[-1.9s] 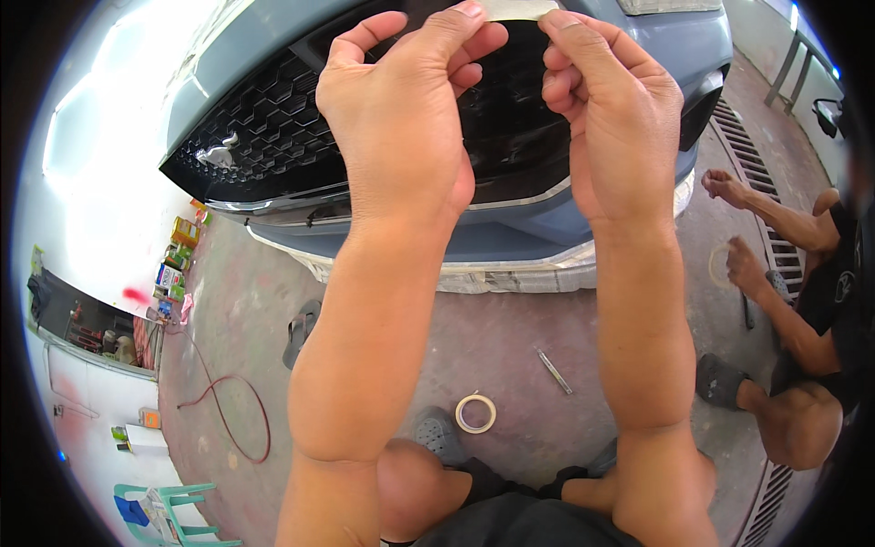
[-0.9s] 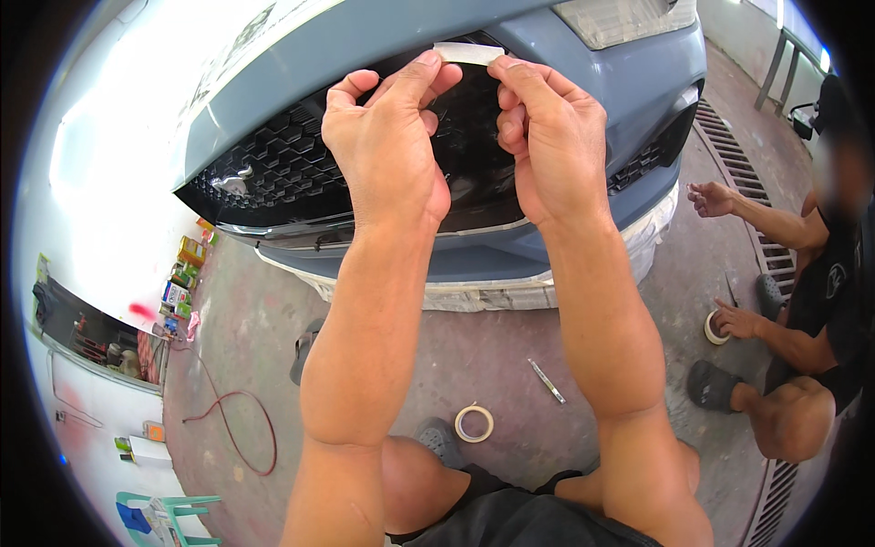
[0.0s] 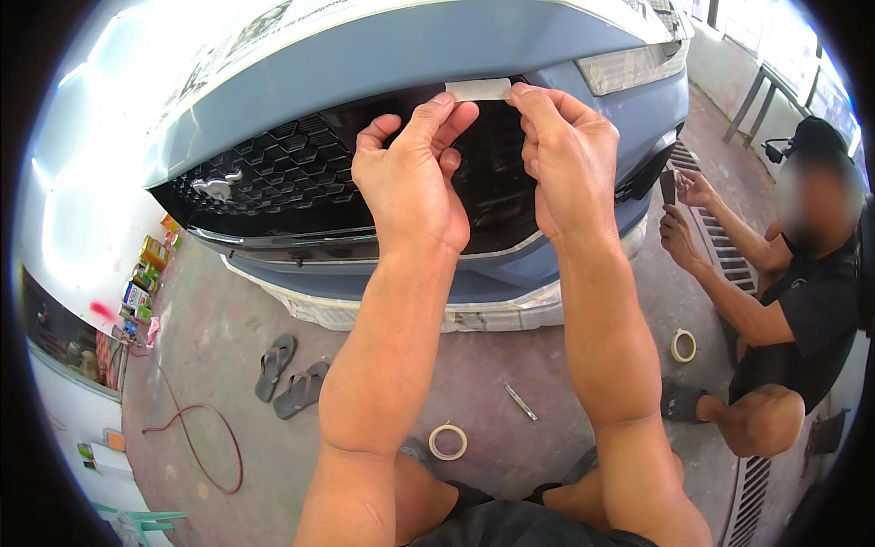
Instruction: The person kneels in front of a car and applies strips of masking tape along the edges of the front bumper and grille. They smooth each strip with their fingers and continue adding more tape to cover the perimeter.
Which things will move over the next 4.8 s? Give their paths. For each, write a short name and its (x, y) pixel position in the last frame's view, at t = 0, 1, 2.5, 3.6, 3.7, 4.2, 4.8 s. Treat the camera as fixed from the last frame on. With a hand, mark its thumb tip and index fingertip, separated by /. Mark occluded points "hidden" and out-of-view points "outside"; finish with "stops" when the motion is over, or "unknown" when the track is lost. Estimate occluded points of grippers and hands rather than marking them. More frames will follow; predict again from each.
short strip of masking tape: (479, 90) (480, 89) (490, 86) (511, 97) (512, 98) (515, 100) (526, 103)
left hand: (446, 96)/(398, 109) (449, 95)/(403, 109) (455, 90)/(410, 100) (483, 98)/(422, 100) (487, 98)/(425, 99) (491, 91)/(430, 92) (511, 91)/(444, 88)
right hand: (517, 86)/(509, 101) (515, 91)/(506, 99) (526, 91)/(515, 96) (546, 114)/(527, 120) (547, 116)/(530, 122) (541, 123)/(524, 127) (550, 128)/(533, 131)

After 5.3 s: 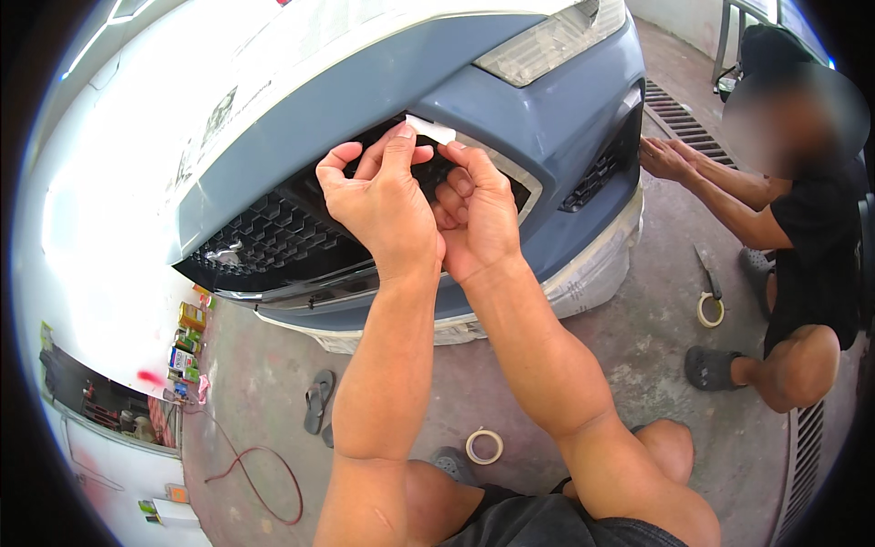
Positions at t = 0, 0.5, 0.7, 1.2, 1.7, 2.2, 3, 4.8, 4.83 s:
short strip of masking tape: (431, 130) (429, 131) (427, 130) (427, 133) (437, 142) (434, 132) (427, 130) (439, 148) (440, 144)
left hand: (408, 126)/(356, 141) (408, 126)/(360, 140) (403, 127)/(357, 141) (396, 135)/(357, 144) (424, 166)/(418, 157) (409, 135)/(412, 138) (409, 131)/(361, 142) (409, 144)/(367, 160) (409, 142)/(367, 157)

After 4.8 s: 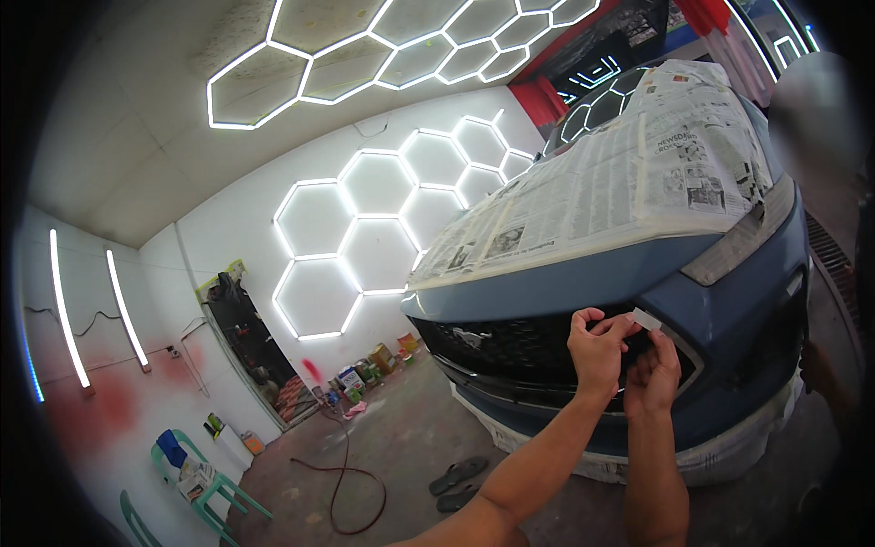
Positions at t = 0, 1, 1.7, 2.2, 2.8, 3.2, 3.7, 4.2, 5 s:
left hand: (629, 313)/(602, 314) (628, 308)/(599, 307) (625, 304)/(594, 302) stops

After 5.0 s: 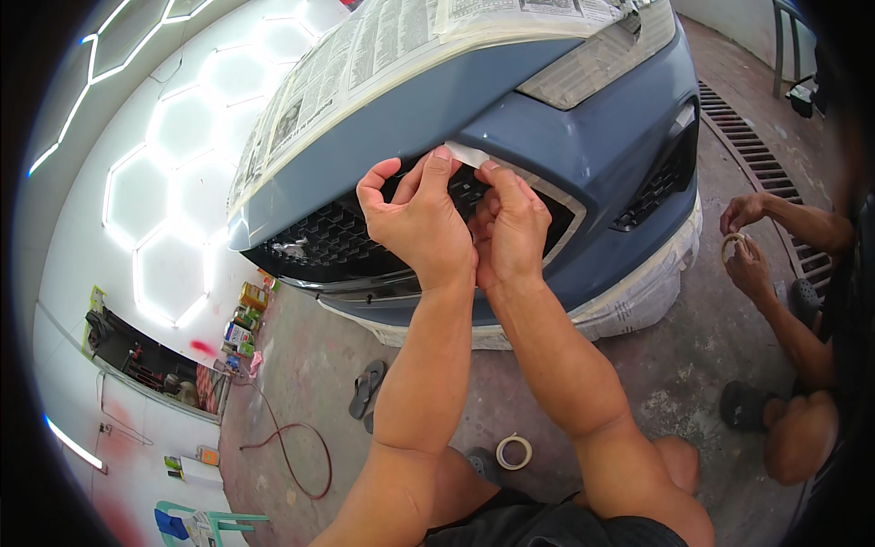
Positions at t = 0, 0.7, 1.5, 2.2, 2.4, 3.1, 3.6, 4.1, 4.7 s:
short strip of masking tape: (466, 155) (465, 155) (466, 153) (465, 152) (462, 151) (463, 152) (465, 151) (461, 149) (494, 153)
left hand: (438, 152)/(399, 161) (438, 153)/(403, 161) (439, 150)/(404, 160) (439, 151)/(402, 159) (437, 152)/(395, 152) (443, 152)/(388, 150) (445, 149)/(387, 148) (435, 150)/(380, 150) (449, 213)/(442, 194)
right hand: (490, 163)/(483, 177) (490, 163)/(484, 174) (491, 162)/(483, 173) (490, 158)/(482, 168) (491, 158)/(482, 166) (490, 158)/(481, 169) (489, 158)/(481, 170) (489, 157)/(481, 180) (538, 180)/(530, 173)

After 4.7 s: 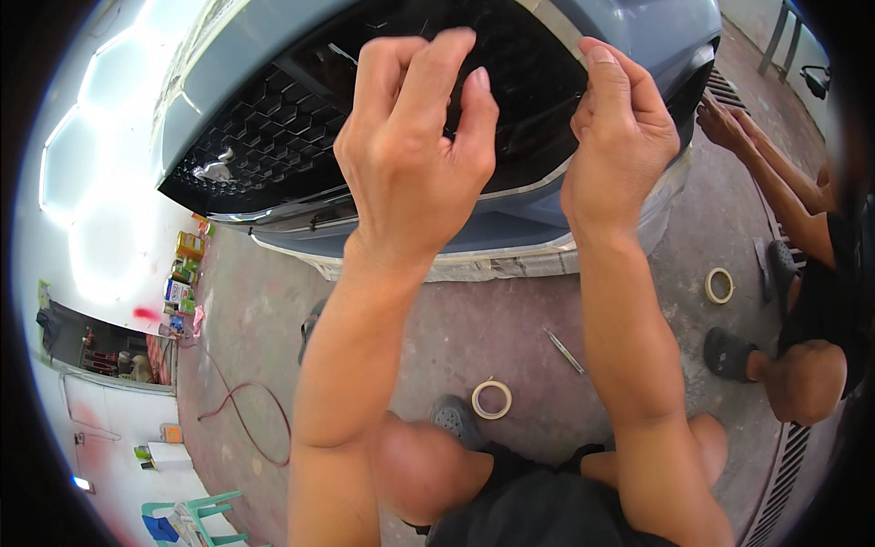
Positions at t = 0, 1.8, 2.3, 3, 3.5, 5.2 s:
slim silver utility knife: (565, 351) (549, 343) (494, 323) (548, 41) (544, 31) (564, 63)
left hand: (462, 71)/(461, 35) (305, 173)/(286, 159) (231, 182)/(197, 170) (214, 187)/(186, 173) (219, 185)/(192, 170) (223, 185)/(196, 170)
right hand: (598, 49)/(579, 41) (558, 350)/(566, 340) (522, 319)/(506, 302) (587, 46)/outside (573, 33)/outside (603, 81)/(588, 30)

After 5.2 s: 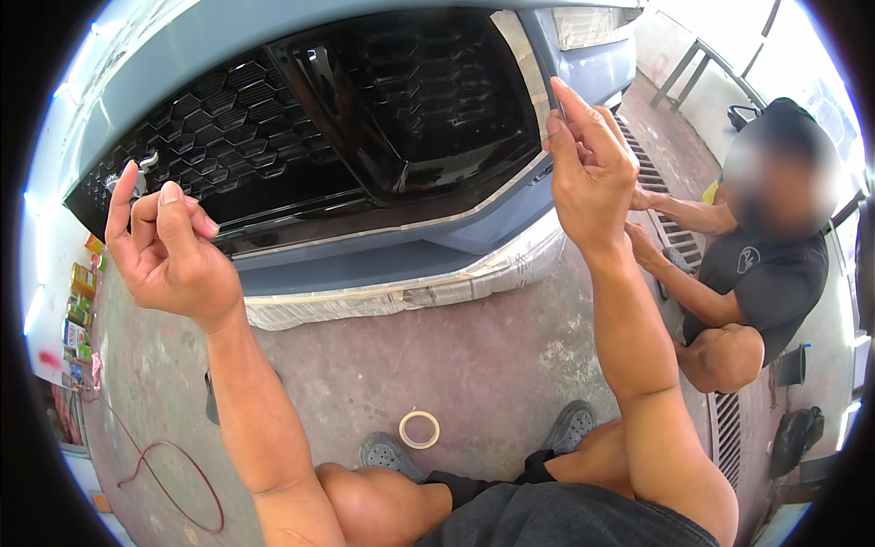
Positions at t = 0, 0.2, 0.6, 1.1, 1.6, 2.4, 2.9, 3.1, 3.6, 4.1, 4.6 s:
slim silver utility knife: (559, 109) (548, 91) (557, 104) (557, 82) hidden hidden hidden hidden hidden hidden hidden
right hand: (554, 122)/(553, 80) (543, 105)/(543, 61) (553, 116)/(550, 75) (563, 83)/(555, 46) (573, 66)/(557, 33) (576, 65)/(541, 31) (579, 60)/(562, 30) (570, 57)/(548, 31) (588, 55)/(547, 19) (596, 63)/(556, 15) (601, 93)/(563, 27)

